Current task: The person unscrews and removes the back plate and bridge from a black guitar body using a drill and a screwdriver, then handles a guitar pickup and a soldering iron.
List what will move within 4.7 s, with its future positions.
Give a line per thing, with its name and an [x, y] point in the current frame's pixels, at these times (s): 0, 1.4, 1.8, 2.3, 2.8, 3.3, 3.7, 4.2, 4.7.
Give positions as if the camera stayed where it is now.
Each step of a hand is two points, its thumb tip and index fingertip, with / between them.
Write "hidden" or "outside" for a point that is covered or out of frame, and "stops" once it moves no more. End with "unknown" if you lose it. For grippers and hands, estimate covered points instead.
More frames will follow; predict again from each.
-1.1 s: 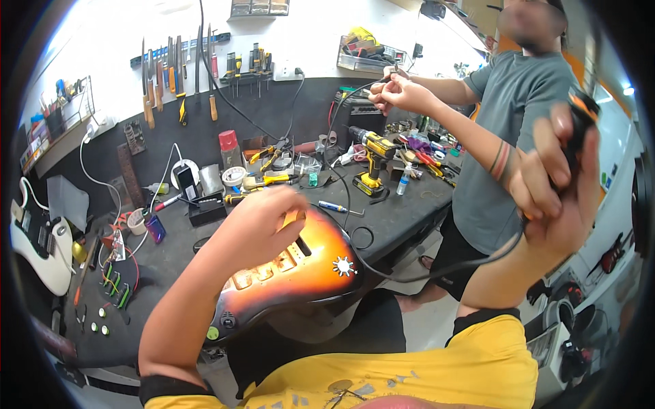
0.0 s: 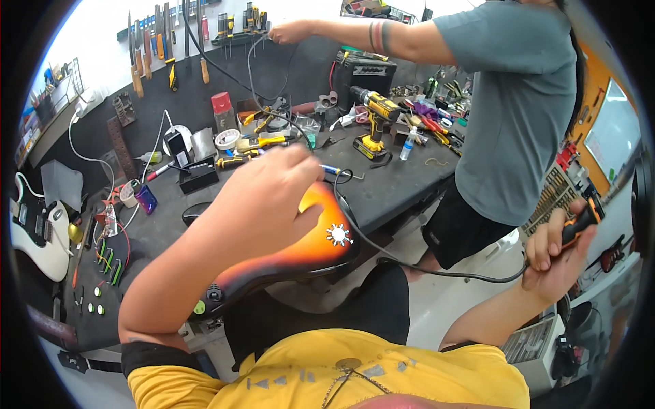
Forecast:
orange and black corded soldering iron: [585, 217] [118, 48] [102, 51] [102, 60] [91, 84] [108, 87] stops
left hand: [309, 206]/[310, 178] [136, 75]/[128, 65] [106, 41]/[93, 40] [111, 60]/[100, 60] [108, 89]/[102, 88] [76, 138]/[76, 135] [152, 216]/[152, 214] [166, 228]/[164, 229] [161, 232]/[159, 230]
right hand: [594, 232]/[575, 200] [245, 86]/[266, 12] [388, 188]/[392, 180] [380, 193]/[385, 186] [374, 190]/[379, 187] [366, 190]/[369, 191] [400, 168]/[400, 166] [401, 166]/[401, 166] [433, 107]/[436, 108]

